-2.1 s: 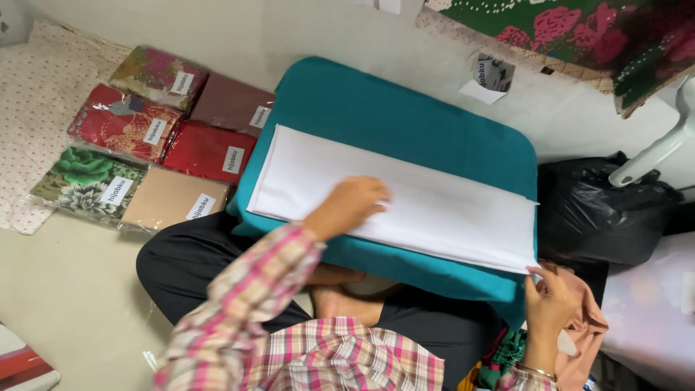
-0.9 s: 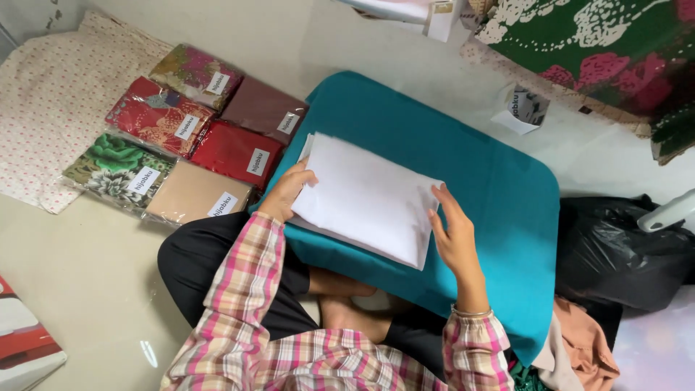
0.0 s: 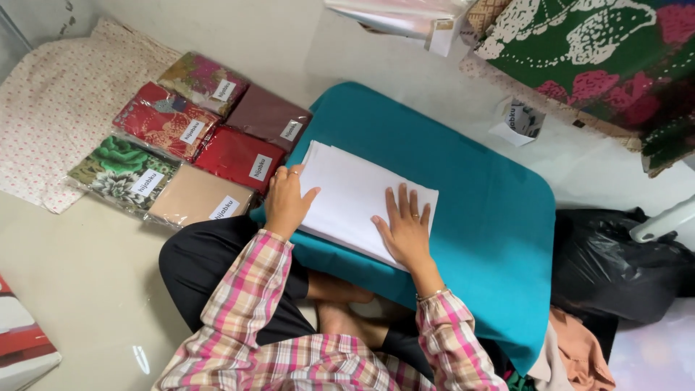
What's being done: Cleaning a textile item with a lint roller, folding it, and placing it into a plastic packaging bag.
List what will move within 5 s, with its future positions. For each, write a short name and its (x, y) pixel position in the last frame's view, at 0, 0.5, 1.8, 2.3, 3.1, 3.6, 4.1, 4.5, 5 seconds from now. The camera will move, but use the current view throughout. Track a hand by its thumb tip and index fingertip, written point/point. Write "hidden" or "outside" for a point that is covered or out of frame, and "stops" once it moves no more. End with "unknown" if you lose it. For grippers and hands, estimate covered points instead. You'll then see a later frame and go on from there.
white cloth: (364, 204) (369, 209) (425, 215) (423, 217) (419, 218) (420, 218) (416, 215) (414, 218) (420, 215)
white lint roller: (670, 218) (670, 218) (674, 214) (496, 209) (453, 184) (452, 256) (450, 212) (454, 177) (458, 269)
left hand: (316, 194)/(300, 171) (320, 196)/(301, 189) (395, 280)/(390, 255) (405, 254)/(411, 228) (402, 224)/(404, 218) (403, 154)/(405, 145) (387, 144)/(404, 144) (413, 172)/(419, 153) (412, 178)/(414, 157)
right hand: (374, 219)/(389, 190) (308, 229)/(322, 195) (642, 197)/(669, 194) (502, 251)/(505, 222) (447, 211)/(454, 191) (443, 296)/(453, 265) (440, 249)/(449, 223) (443, 207)/(453, 186) (448, 311)/(454, 279)

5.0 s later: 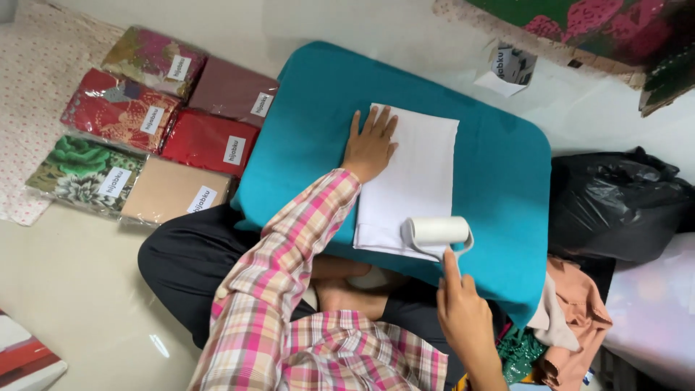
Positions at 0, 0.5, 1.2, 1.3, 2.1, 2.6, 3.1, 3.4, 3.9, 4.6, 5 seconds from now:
white cloth: (407, 182) (406, 184) (406, 184) (406, 185) (408, 182) (415, 168) (419, 162) (418, 149) (414, 158) (414, 153) (411, 161)
white lint roller: (445, 247) (415, 184) (441, 140) (443, 172) (692, 162) hidden hidden hidden hidden hidden outside
left hand: (395, 143)/(395, 119) (369, 173)/(368, 145) (386, 199)/(385, 167) (385, 199)/(385, 168) (355, 237)/(381, 222) (388, 210)/(371, 208) (392, 176)/(381, 184) (395, 156)/(389, 146) (387, 149)/(376, 142) (379, 128)/(380, 109) (404, 137)/(400, 115)
right hand: (441, 282)/(445, 248) (417, 215)/(416, 186) (435, 169)/(441, 145) (437, 203)/(443, 174) (684, 149)/(666, 171) (431, 246)/(440, 212) (447, 201)/(442, 190) (453, 158)/(450, 163) (453, 153)/(448, 164) (449, 141)/(452, 153) (451, 144)/(466, 134)

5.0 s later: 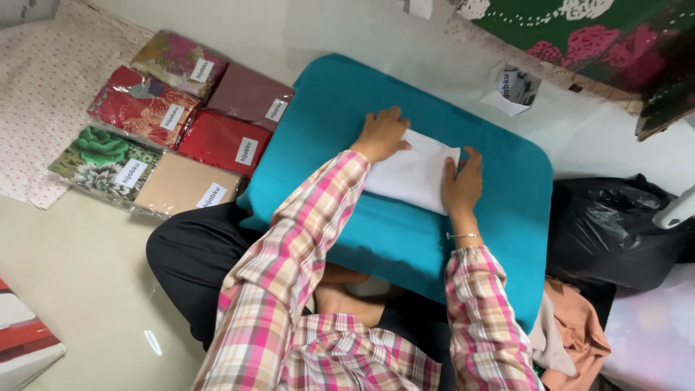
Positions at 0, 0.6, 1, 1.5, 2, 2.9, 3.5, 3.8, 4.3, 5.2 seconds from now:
white cloth: (413, 172) (456, 233) (454, 239) (449, 239) (451, 230) (454, 225) (446, 223) (445, 224) (445, 226) (456, 237)
clear plastic packaging bag: hidden hidden hidden hidden hidden hidden outside outside outside (349, 203)
left hand: (408, 149)/(406, 128) (463, 191)/(461, 170) (444, 211)/(455, 199) (441, 218)/(444, 189) (445, 193)/(449, 166) (442, 219)/(447, 198) outside outside outside (279, 184)/(285, 171)
right hand: (452, 158)/(467, 149) (500, 216)/(503, 213) (472, 231)/(479, 215) (475, 241)/(484, 234) (490, 230)/(491, 233) (439, 228)/(459, 208) (443, 228)/(465, 211) (442, 229)/(463, 211) (442, 231)/(463, 213) (422, 230)/(422, 230)

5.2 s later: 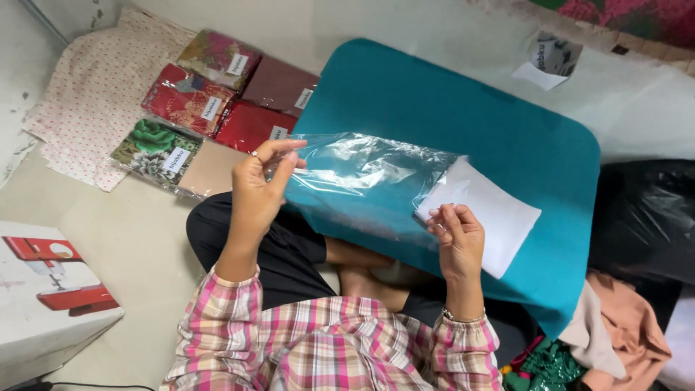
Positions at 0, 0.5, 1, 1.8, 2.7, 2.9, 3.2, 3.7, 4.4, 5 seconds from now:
white cloth: (481, 213) (481, 213) (481, 213) (468, 213) (477, 216) (478, 216) (479, 216) (475, 216) (502, 237) (445, 290)
clear plastic packaging bag: (369, 179) (378, 198) (429, 171) (360, 152) (361, 142) stops
left hand: (297, 154)/(303, 142) (310, 157)/(310, 144) (318, 131)/(319, 125) (383, 210)/(375, 180) (397, 209)/(403, 183) (435, 239)/(444, 214) (442, 243)/(453, 218) (442, 241)/(445, 214) (484, 233)/(496, 211) (410, 259)/(424, 252)
right hand: (445, 209)/(446, 209) (464, 223)/(462, 219) (513, 222)/(509, 214) (487, 200)/(498, 187) (525, 218)/(550, 208) (527, 222)/(550, 206) (517, 216)/(544, 197) (494, 209)/(520, 191) (528, 253)/(546, 220) (464, 311)/(462, 280)

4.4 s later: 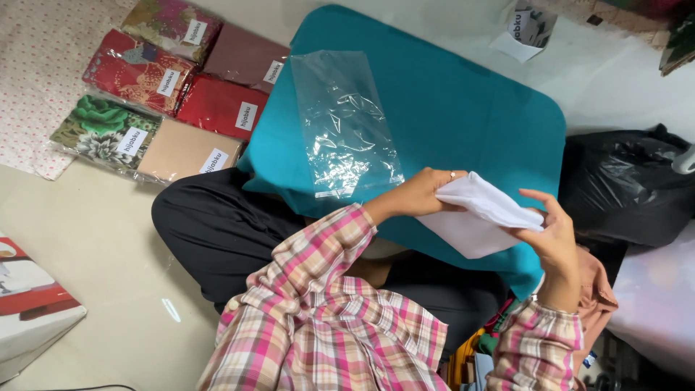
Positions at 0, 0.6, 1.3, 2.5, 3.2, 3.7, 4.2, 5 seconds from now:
white cloth: (481, 213) (428, 267) (403, 246) (437, 223) (434, 219) stops
clear plastic packaging bag: (343, 124) (343, 124) (347, 129) (361, 135) (365, 133) (358, 133) (375, 129) (376, 125)
left hand: (465, 210)/(476, 188) (394, 240)/(408, 231) (342, 183)/(341, 187) (373, 196)/(370, 191) (367, 211)/(358, 175) (364, 212)/(366, 179) (369, 203)/(366, 193) (365, 193)/(362, 186)
right hand: (505, 227)/(520, 195) (445, 285)/(442, 255) (430, 275)/(418, 266) (458, 259)/(439, 252) (447, 256)/(441, 245) (444, 255)/(448, 245) (437, 252)/(443, 242) (440, 251)/(445, 241)

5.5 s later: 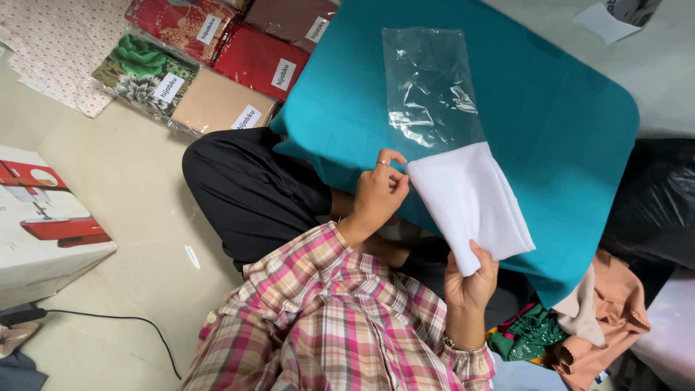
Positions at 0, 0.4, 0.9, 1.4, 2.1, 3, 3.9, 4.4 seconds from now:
white cloth: (470, 204) (465, 202) (435, 198) (442, 192) (425, 170) (392, 135) (377, 116) (385, 110)
clear plastic packaging bag: (431, 92) (411, 101) (378, 105) (396, 89) (405, 135) (387, 134) (387, 138) (420, 99)
left hand: (404, 179)/(402, 170) (407, 172)/(403, 174) (415, 169)/(399, 169) (431, 193)/(415, 173) (435, 203)/(426, 183) (413, 215)/(391, 186) (389, 193)/(393, 182) (454, 44)/(461, 39)
right hand: (475, 241)/(479, 231) (470, 239)/(471, 230) (459, 227)/(462, 213) (463, 221)/(474, 208) (456, 192)/(454, 185) (425, 160)/(422, 164) (434, 204)/(459, 175) (476, 162)/(473, 156)

